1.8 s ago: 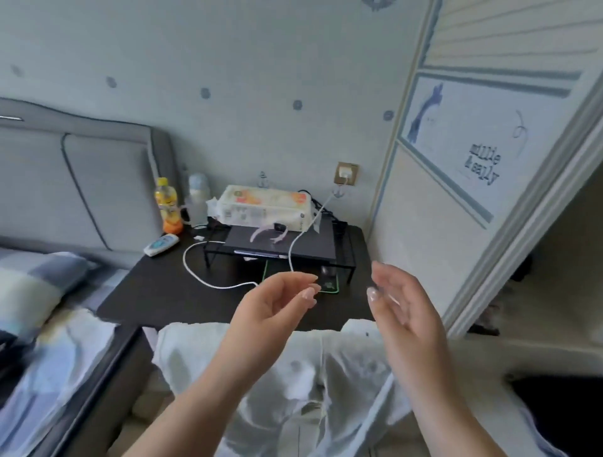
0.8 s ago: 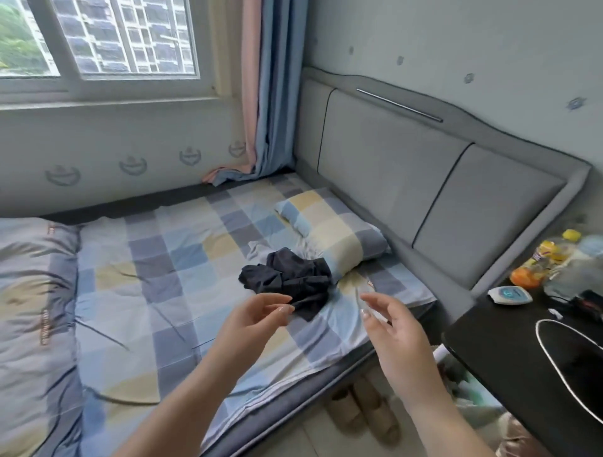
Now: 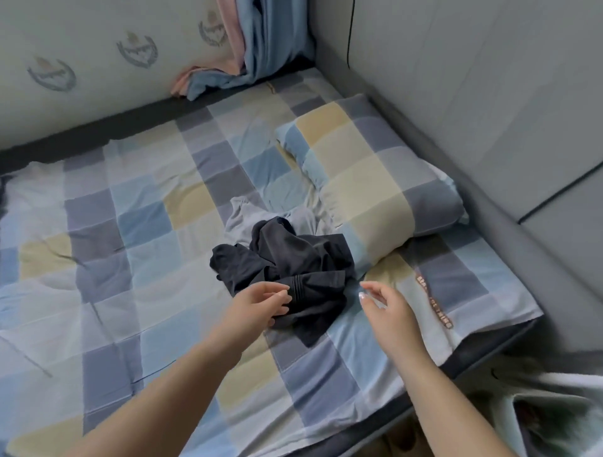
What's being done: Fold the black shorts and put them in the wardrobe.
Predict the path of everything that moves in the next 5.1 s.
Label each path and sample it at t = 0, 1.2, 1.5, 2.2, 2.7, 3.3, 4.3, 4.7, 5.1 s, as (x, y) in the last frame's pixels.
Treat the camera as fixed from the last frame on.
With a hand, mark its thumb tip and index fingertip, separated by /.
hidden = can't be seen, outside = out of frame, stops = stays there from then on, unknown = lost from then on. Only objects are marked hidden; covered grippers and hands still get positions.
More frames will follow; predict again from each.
black cargo shorts: (287, 269) (291, 279) (286, 300) (151, 396) outside outside hidden outside hidden
left hand: (284, 290)/(290, 288) (289, 258)/(295, 252) (299, 302)/(299, 287) (71, 393)/(91, 346) outside outside unknown
right hand: (360, 292)/(358, 283) (303, 247)/(298, 251) (294, 267)/(290, 250) (79, 346)/(120, 336) outside unknown

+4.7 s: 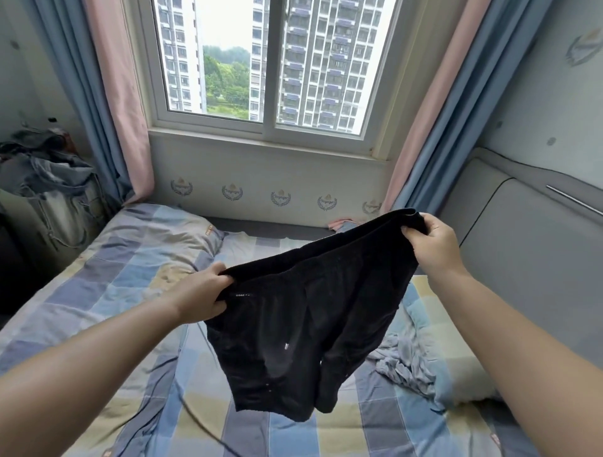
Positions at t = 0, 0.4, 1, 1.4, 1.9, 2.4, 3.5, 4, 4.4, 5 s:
black cargo shorts: (311, 316) (306, 326) outside outside (279, 397) (276, 386) (259, 371) (286, 387) (306, 393) (316, 403)
left hand: (224, 303)/(231, 287) (202, 274)/(197, 265) (174, 372)/(164, 354) (185, 353)/(181, 346) (231, 324)/(227, 321) (238, 320)/(235, 311) (203, 421)/(213, 406) (269, 415)/(275, 387) (333, 417)/(332, 391) outside/(345, 451)
right hand: (402, 223)/(397, 218) (425, 259)/(422, 256) (491, 387)/(504, 392) (421, 365)/(422, 364) (349, 339)/(351, 335) (325, 327)/(328, 323) (213, 371)/(220, 355) (265, 355)/(269, 343) (322, 359)/(326, 345) (353, 428)/(357, 428)

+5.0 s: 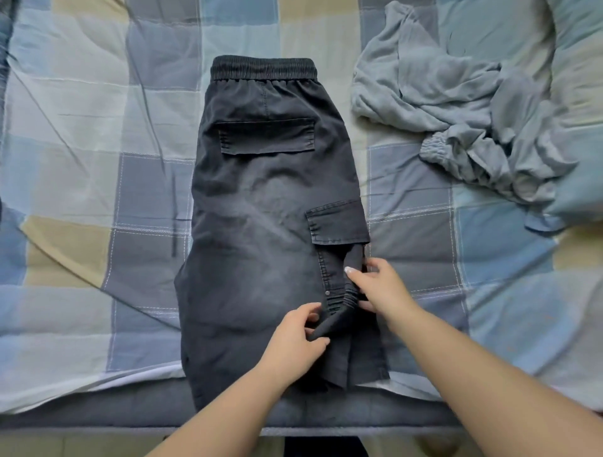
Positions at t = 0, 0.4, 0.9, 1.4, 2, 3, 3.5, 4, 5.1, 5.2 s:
black cargo shorts: (275, 226) (283, 230) (278, 231) (272, 237) (260, 247) (259, 148) (264, 146) (266, 148) (268, 263) (261, 327)
left hand: (327, 337)/(323, 302) (266, 373)/(263, 365) (213, 376)/(208, 386) (200, 388)/(203, 395) (149, 364)/(158, 349) (184, 96)/(173, 86) (268, 179)/(257, 144) (192, 135)/(154, 123) (192, 218)/(202, 212) (166, 260)/(189, 238)
right hand: (344, 268)/(356, 261) (388, 345)/(386, 349) (368, 344)/(375, 364) (369, 357)/(374, 379) (382, 357)/(385, 344) (308, 79)/(319, 71) (276, 171)/(287, 133) (342, 127)/(351, 137) (364, 253)/(364, 232) (396, 339)/(395, 295)

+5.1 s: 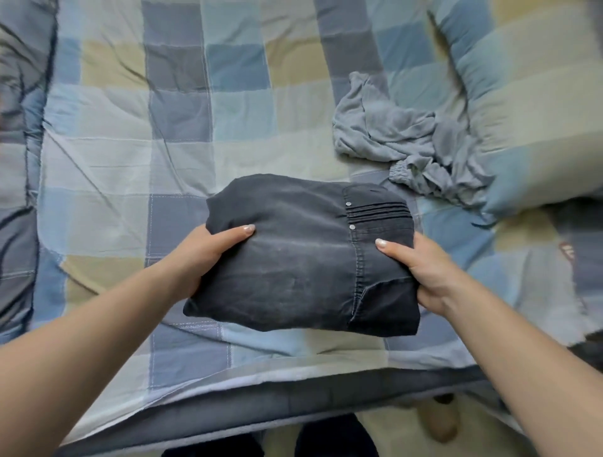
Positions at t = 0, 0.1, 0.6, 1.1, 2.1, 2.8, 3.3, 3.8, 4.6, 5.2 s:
black cargo shorts: (309, 256) (322, 290) hidden hidden hidden hidden hidden hidden hidden hidden
left hand: (255, 227)/(254, 225) (261, 248)/(260, 239) unknown
right hand: (374, 244)/(371, 231) (408, 286)/(401, 264) unknown

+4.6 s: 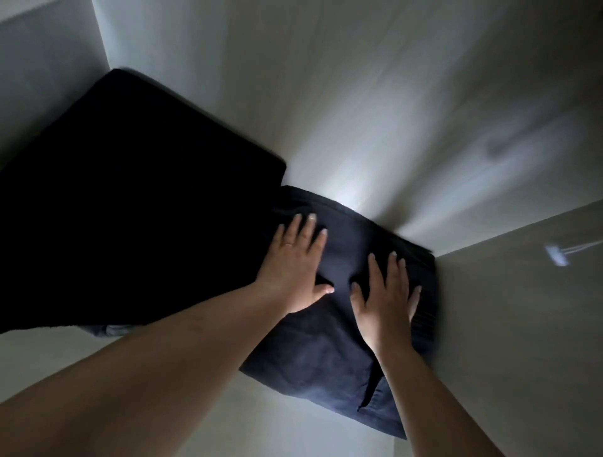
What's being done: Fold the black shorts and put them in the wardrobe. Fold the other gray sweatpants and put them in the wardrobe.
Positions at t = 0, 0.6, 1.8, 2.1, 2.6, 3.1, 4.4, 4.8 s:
left hand: (331, 283)/(325, 223) (273, 365)/(269, 310) unknown
right hand: (352, 285)/(373, 255) (318, 346)/(336, 330) unknown

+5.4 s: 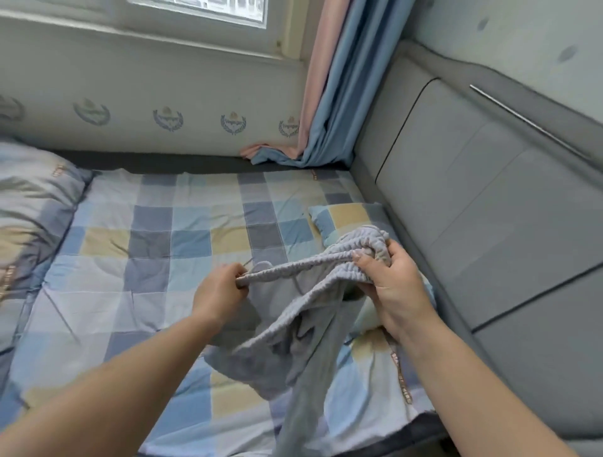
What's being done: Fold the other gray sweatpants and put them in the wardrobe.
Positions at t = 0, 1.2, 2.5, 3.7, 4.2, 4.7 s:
gray sweat shorts: (297, 325) (232, 273) (86, 209) (161, 390) (154, 378) (136, 378)
left hand: (245, 282)/(247, 280) (26, 118)/(41, 107) outside outside outside outside/(66, 443)
right hand: (352, 250)/(356, 235) (405, 172)/(376, 171) (214, 168)/(197, 161) outside/(229, 451) (117, 419)/(122, 398) (50, 411)/(54, 385)

